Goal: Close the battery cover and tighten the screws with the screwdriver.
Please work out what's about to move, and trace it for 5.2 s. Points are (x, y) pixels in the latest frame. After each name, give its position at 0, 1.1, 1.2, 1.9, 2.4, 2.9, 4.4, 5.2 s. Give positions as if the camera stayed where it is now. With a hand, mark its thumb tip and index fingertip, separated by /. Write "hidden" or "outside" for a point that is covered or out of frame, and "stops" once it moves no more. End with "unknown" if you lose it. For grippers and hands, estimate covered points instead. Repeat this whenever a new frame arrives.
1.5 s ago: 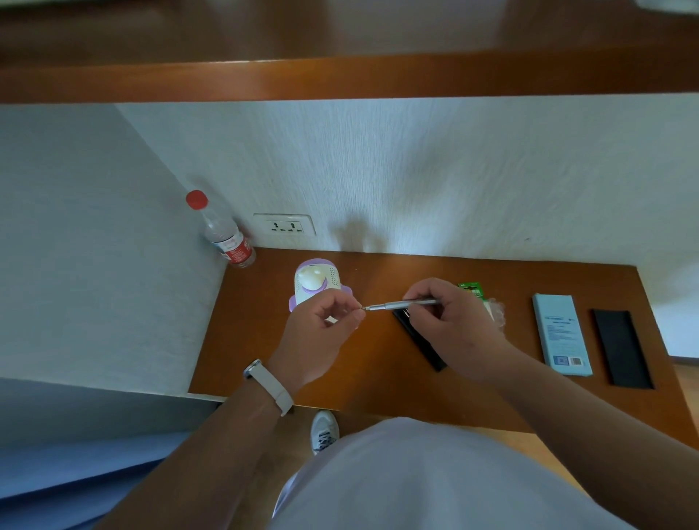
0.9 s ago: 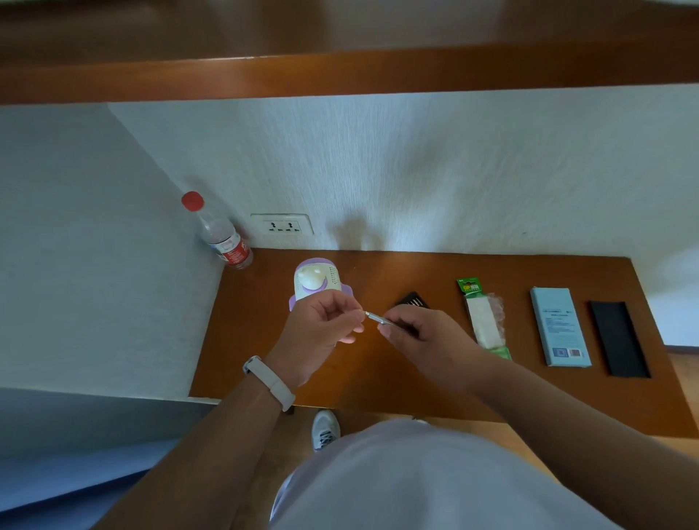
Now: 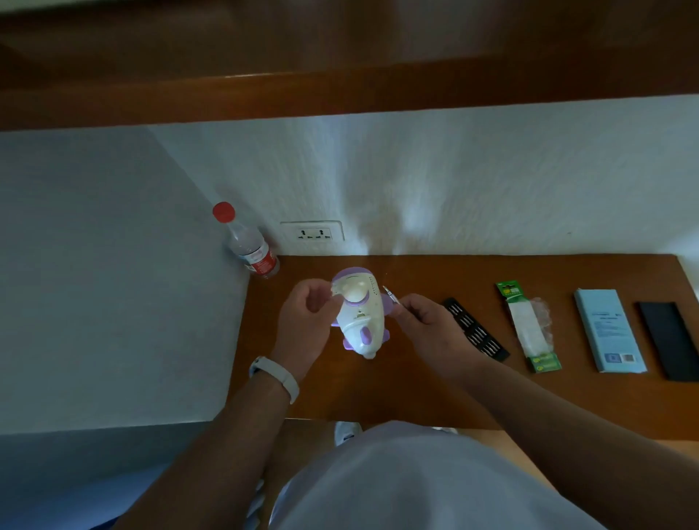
white and purple toy: (359, 311) (365, 308) (367, 308) (388, 279) (437, 310) (479, 336) hidden outside
silver screwdriver: (396, 302) (391, 287) (394, 288) (460, 263) (514, 298) (625, 320) outside outside
left hand: (338, 296)/(334, 289) (363, 311)/(360, 293) (365, 312)/(359, 291) (392, 285)/(358, 260) (444, 315)/(357, 284) (468, 332)/(311, 285) (578, 325)/(296, 232) (616, 286)/(374, 185)
right hand: (392, 303)/(394, 323) (393, 292)/(385, 303) (396, 294)/(389, 306) (466, 267)/(448, 277) (520, 300)/(513, 315) (618, 344)/(608, 342) outside/(659, 322) (655, 305)/outside

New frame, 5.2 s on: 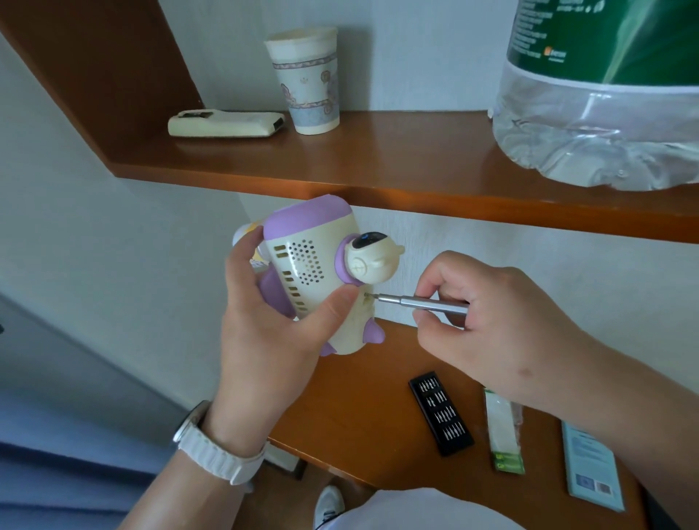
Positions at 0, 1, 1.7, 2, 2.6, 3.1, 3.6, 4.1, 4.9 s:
white and purple toy: (319, 271) (332, 262) (323, 276) (334, 279) (354, 282) (364, 279) (367, 272) (363, 280) (363, 296)
silver screwdriver: (424, 304) (449, 293) (438, 305) (451, 311) (474, 317) (479, 313) (483, 304) (477, 309) (472, 324)
left hand: (355, 288)/(273, 226) (382, 288)/(282, 209) (373, 306)/(276, 228) (375, 310)/(287, 226) (396, 318)/(307, 230) (403, 314)/(318, 231) (413, 310)/(321, 224) (405, 311)/(317, 232) (404, 328)/(317, 252)
right hand: (408, 320)/(424, 314) (428, 306)/(450, 296) (426, 320)/(438, 310) (437, 317)/(452, 320) (455, 327)/(476, 327) (462, 325)/(482, 316) (470, 319)/(487, 302) (457, 320)/(464, 309) (463, 334)/(475, 327)

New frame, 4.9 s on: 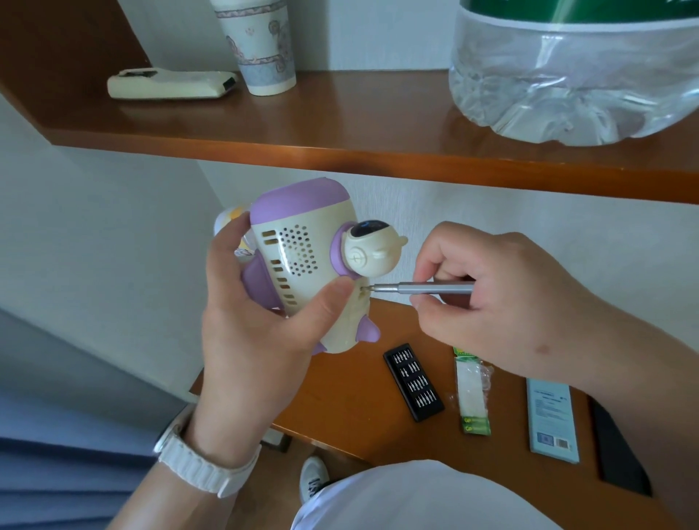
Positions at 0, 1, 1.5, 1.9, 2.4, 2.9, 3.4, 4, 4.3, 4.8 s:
white and purple toy: (309, 261) (311, 254) (308, 250) (307, 250) (316, 253) (308, 252) (313, 269) (275, 277) (261, 272) (242, 261)
silver screwdriver: (423, 287) (422, 279) (416, 277) (413, 277) (421, 277) (414, 280) (418, 295) (362, 302) (337, 299) (308, 285)
left hand: (350, 292)/(261, 217) (355, 280)/(266, 209) (344, 284)/(266, 212) (341, 284)/(268, 213) (354, 287)/(275, 215) (346, 280)/(265, 212) (346, 287)/(270, 222) (292, 288)/(238, 232) (280, 284)/(234, 234) (253, 270)/(223, 221)
right hand: (415, 299)/(424, 290) (410, 290)/(420, 285) (409, 287)/(414, 281) (401, 278)/(408, 290) (410, 285)/(416, 280) (404, 294)/(411, 280) (405, 299)/(419, 308) (350, 306)/(361, 312) (329, 307)/(327, 294) (296, 285)/(304, 293)

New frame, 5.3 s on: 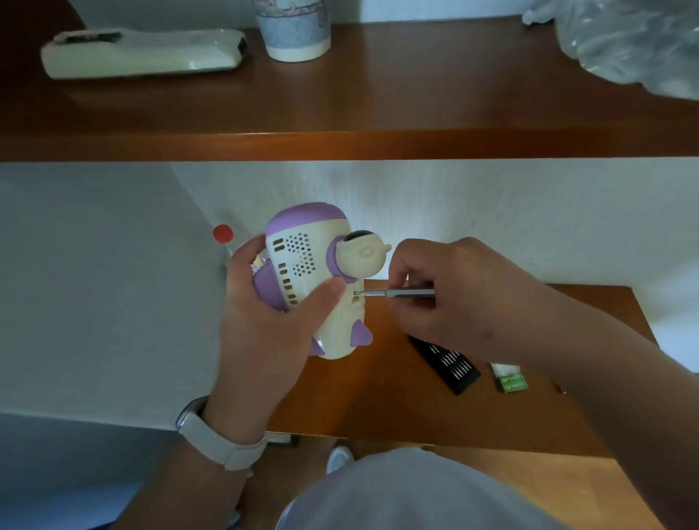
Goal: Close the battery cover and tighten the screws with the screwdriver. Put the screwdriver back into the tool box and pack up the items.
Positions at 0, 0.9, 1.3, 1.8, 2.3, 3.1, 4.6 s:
white and purple toy: (313, 275) (315, 302) (325, 332) (322, 335) (319, 336) stops
silver screwdriver: (401, 293) (377, 306) (371, 334) (367, 344) (367, 340) (348, 309) (428, 341)
left hand: (336, 286)/(271, 232) (314, 297)/(298, 274) (319, 333)/(316, 314) (315, 333)/(318, 319) (310, 330)/(305, 316) (344, 311)/(355, 306) (428, 333)/(439, 334)
right hand: (396, 300)/(398, 297) (378, 314)/(382, 330) (375, 339)/(366, 353) (370, 348)/(358, 360) (367, 345)/(360, 358) (350, 315)/(341, 330) (438, 310)/(438, 311)

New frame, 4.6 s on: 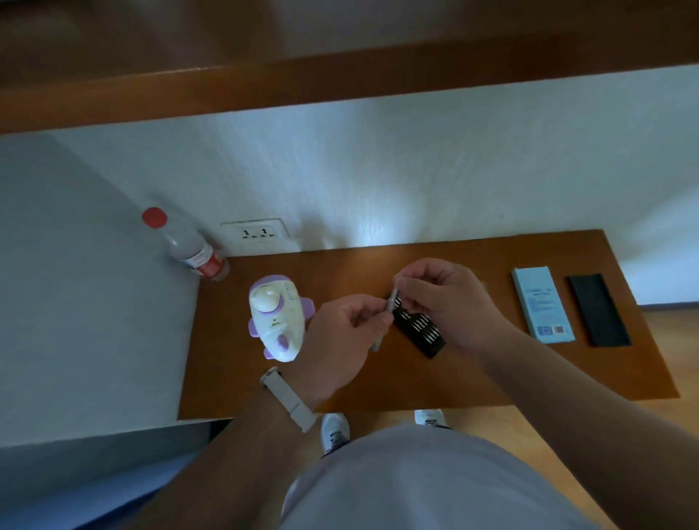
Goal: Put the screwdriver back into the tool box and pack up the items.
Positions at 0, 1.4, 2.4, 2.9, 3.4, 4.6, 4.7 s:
silver screwdriver: (386, 317) (409, 330) (403, 324) (410, 326) (413, 328) (507, 307) (521, 305)
black screwdriver bit tray: (417, 327) (417, 327) (417, 327) (418, 321) (421, 318) (521, 308) (535, 308)
left hand: (386, 309)/(396, 308) (403, 323)/(404, 323) (402, 325)/(394, 323) (407, 320)/(395, 314) (408, 325)/(401, 309) (515, 309)/(510, 292) (530, 307)/(525, 291)
right hand: (394, 283)/(392, 285) (414, 303)/(415, 307) (406, 310)/(407, 308) (409, 310)/(411, 309) (415, 308)/(409, 279) (591, 306)/(591, 306) (610, 317)/(613, 311)

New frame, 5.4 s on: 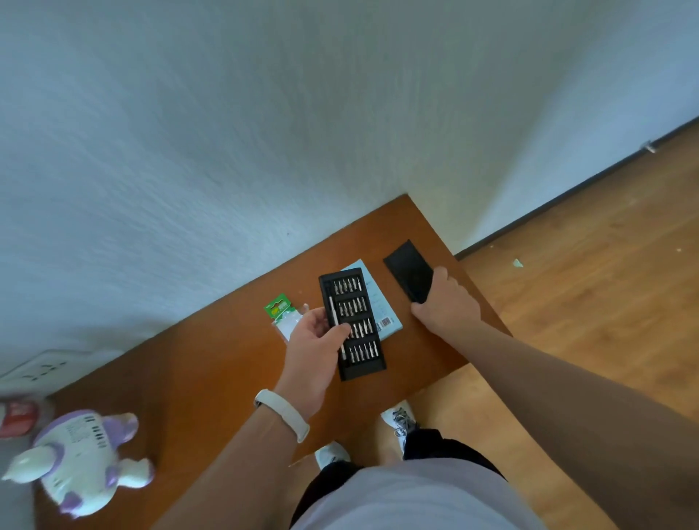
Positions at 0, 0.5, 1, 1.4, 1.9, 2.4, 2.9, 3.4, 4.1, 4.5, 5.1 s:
silver screwdriver: (336, 326) (302, 327) (210, 348) (126, 382) (40, 427) (37, 425) (38, 404) (61, 420) (86, 428) hidden hidden
black screwdriver bit tray: (353, 323) (317, 322) (225, 337) (137, 369) (35, 411) (21, 407) (31, 385) (38, 406) (56, 419) (46, 438) hidden
black tool case sleeve: (413, 274) (406, 278) (301, 313) (216, 374) (168, 398) (148, 401) (144, 379) (159, 363) (184, 347) (143, 389) (154, 370)
left hand: (345, 324)/(342, 310) (308, 324)/(303, 309) (217, 343)/(212, 329) (127, 375)/(125, 368) (28, 419)/(28, 418) (21, 416)/(8, 418) (57, 395)/(30, 382) (16, 412)/outside (58, 414)/(32, 398) (81, 418)/(51, 400) (99, 387)/(81, 364)
right hand: (411, 302)/(432, 280) (399, 305)/(402, 287) (298, 335)/(296, 323) (202, 420)/(203, 363) (169, 451)/(148, 380) (145, 459)/(120, 383) (130, 433)/(117, 353) (157, 406)/(127, 344) (168, 361)/(184, 308) (133, 404)/(149, 344) (153, 367)/(168, 346)

